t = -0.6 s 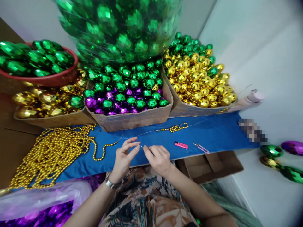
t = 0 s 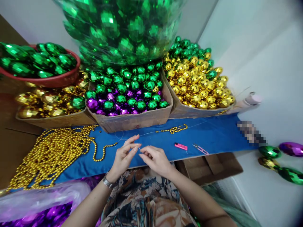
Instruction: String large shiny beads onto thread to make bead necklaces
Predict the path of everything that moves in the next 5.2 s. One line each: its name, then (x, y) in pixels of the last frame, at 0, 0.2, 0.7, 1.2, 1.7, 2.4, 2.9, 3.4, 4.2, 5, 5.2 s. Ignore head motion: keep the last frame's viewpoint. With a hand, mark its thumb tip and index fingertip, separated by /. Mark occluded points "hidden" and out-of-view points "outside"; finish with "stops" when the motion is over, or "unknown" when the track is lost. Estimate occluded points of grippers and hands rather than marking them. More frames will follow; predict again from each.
long beading needle: (140, 149) (141, 150) (142, 137) (172, 121) (143, 134) (139, 144) (138, 144) (143, 144) (141, 139) (124, 144) (126, 144)
thin clear thread: (143, 134) (144, 134) (136, 139) (145, 145) (144, 145) (149, 142) (153, 142) (159, 143) (136, 147) (150, 142) (151, 143)
purple faceted bead: (93, 105) (93, 105) (93, 105) (93, 105) (95, 105) (121, 133) (122, 133) (135, 136) (148, 144) (133, 147) (134, 147)
left hand: (138, 148)/(142, 146) (137, 148)/(141, 147) (130, 150)/(134, 151) (120, 154)/(122, 157) (103, 106)/(97, 98) (115, 131)/(116, 128) (120, 131)/(120, 128) (135, 136)/(132, 130) (112, 136)/(111, 132) (111, 139)/(113, 137) (117, 142)/(118, 139)
right hand: (141, 155)/(141, 155) (140, 156)/(140, 151) (154, 140)/(149, 133) (176, 121)/(171, 122) (156, 142)/(150, 140) (152, 152)/(148, 151) (149, 153)/(147, 151) (150, 150)/(147, 148) (155, 151)/(151, 152) (144, 152)/(140, 153) (145, 152)/(141, 153)

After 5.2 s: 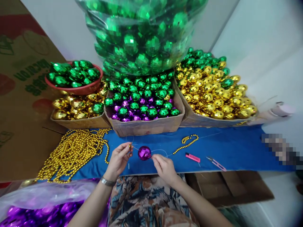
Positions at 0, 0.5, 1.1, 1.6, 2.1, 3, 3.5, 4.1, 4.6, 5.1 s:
long beading needle: (137, 149) (138, 150) (150, 144) (158, 138) (146, 144) (145, 148) (142, 145) (155, 151) (154, 153) (153, 156)
thin clear thread: (161, 150) (162, 150) (148, 153) (152, 152) (151, 153) (152, 152) (162, 150) (166, 150) (163, 150) (160, 151)
purple faceted bead: (144, 153) (146, 154) hidden hidden (171, 154) stops
green faceted bead: hidden hidden (153, 113) (154, 112) (129, 135) (130, 138) (138, 141) (148, 144) (146, 146) (144, 151)
left hand: (129, 147)/(130, 144) (132, 147)/(132, 144) (148, 146)/(148, 146) (161, 113)/(159, 108) (125, 131)/(131, 129) (126, 134)/(131, 130) unknown
right hand: (155, 159)/(151, 159) (157, 160)/(153, 159) (155, 151)/(151, 145) (162, 148)/(156, 144) (160, 156)/(154, 152) (159, 157)/(154, 154) (155, 157)/(154, 152) (162, 158)/(156, 156) (161, 158)/(154, 157) (161, 160)/(154, 160)

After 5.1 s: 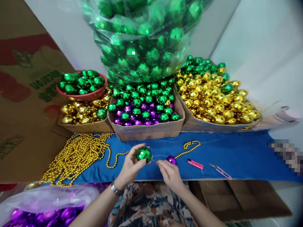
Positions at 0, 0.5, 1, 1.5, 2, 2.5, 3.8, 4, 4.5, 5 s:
long beading needle: (153, 160) (147, 151) (138, 152) (137, 153) (138, 153) (139, 155) (200, 166) (222, 170) (190, 134) (182, 138)
thin clear thread: (160, 156) (159, 156) (159, 156) (159, 156) (159, 156) (160, 157) (179, 158) (185, 158) (170, 159) (174, 160)
green faceted bead: (144, 155) (153, 157) (147, 158) (144, 158) (146, 158) (146, 158) (166, 155) (162, 148) (161, 151) (161, 151)
small gold spacer bead: hidden hidden hidden (131, 148) (132, 150) (137, 153) hidden hidden (157, 157) (157, 157)
left hand: (146, 159)/(144, 146) (116, 137)/(117, 137) (113, 139)/(113, 138) (130, 150)/(129, 146) (132, 150)/(130, 147) (136, 152)/(134, 149) (165, 161)/(168, 152) (162, 152)/(164, 144) (150, 128)/(154, 124) (174, 106)/(174, 103)
right hand: (160, 165)/(154, 164) (162, 164)/(157, 164) (156, 164)/(151, 165) (154, 163)/(151, 164) (156, 164)/(152, 164) (157, 165)/(153, 164) (163, 160)/(156, 158) (233, 172)/(222, 168) (195, 153)/(188, 146) (189, 155)/(182, 148)

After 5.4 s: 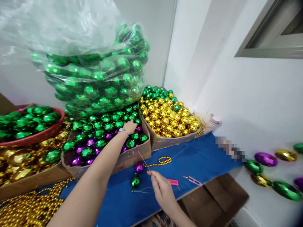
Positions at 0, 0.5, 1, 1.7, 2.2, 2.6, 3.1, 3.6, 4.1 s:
long beading needle: (143, 161) (132, 170) (124, 179) (128, 186) (128, 191) (115, 185) (101, 200) (104, 198) (115, 202)
thin clear thread: (143, 191) (138, 192) (131, 193) hidden hidden hidden (140, 193) (141, 192) (147, 191)
gold faceted bead: (135, 123) (118, 146) (109, 163) (117, 179) (119, 188) (125, 191) (113, 204) (116, 201) (124, 203)
small gold spacer bead: hidden hidden hidden hidden hidden hidden (82, 193) (91, 197) (114, 203)
left hand: (137, 129)/(135, 126) (114, 145)/(115, 142) (106, 162)/(108, 159) (116, 182)/(113, 170) (116, 196)/(115, 181) (70, 185)/(70, 186) (79, 193)/(85, 189) (90, 197)/(94, 192) (111, 201)/(112, 201)
right hand: (153, 178)/(147, 172) (144, 186)/(138, 182) (138, 192)/(133, 190) (138, 194)/(131, 193) (134, 198)/(127, 200) (133, 200)/(128, 202) (124, 209)/(121, 213) (127, 207)/(124, 209) (136, 204)/(130, 197)

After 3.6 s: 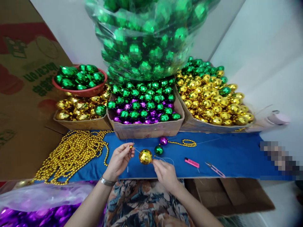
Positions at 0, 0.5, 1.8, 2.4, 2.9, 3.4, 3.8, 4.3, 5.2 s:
long beading needle: (138, 151) (144, 158) hidden hidden (136, 158) (132, 162) (139, 158) (145, 163) (146, 167)
thin clear thread: (169, 159) (169, 160) hidden hidden hidden hidden hidden hidden (159, 163)
gold faceted bead: (146, 157) (150, 160) hidden (152, 159) stops
extra-large purple faceted bead: hidden hidden hidden outside (45, 208) (110, 157) (117, 161) (131, 163) (133, 164)
small gold spacer bead: (131, 147) (144, 158) hidden hidden hidden hidden hidden hidden hidden
left hand: (131, 147)/(133, 144) (143, 155)/(142, 156) (162, 167)/(161, 158) (74, 220)/(65, 223) (49, 205)/(44, 203) (101, 159)/(105, 146) (110, 164)/(117, 148) (132, 169)/(130, 150) (133, 170)/(132, 151)
right hand: (156, 164)/(152, 165) (158, 165)/(154, 158) unknown

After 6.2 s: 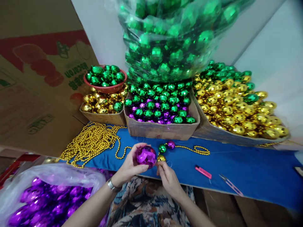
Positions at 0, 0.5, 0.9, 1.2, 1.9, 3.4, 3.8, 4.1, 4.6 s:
long beading needle: (156, 165) hidden hidden hidden (154, 161) (162, 153) (161, 148) (154, 157) (157, 159)
extra-large purple faceted bead: (146, 157) (149, 155) (148, 156) (149, 156) (144, 151) (148, 159) (136, 140) (137, 141) (147, 150)
left hand: (148, 167)/(147, 145) (149, 165)/(150, 141) (147, 167)/(150, 141) (146, 166)/(149, 140) (142, 157)/(142, 137) (150, 162)/(153, 149) (134, 138)/(135, 132) (129, 137)/(136, 134) (143, 153)/(144, 137)
right hand: (160, 167)/(156, 166) (161, 166)/(157, 168) (160, 165)/(156, 169) (160, 165)/(157, 170) (163, 166)/(158, 166) (165, 155)/(165, 157) (181, 159)/(174, 156) (171, 169)/(165, 168) (165, 164)/(161, 166)

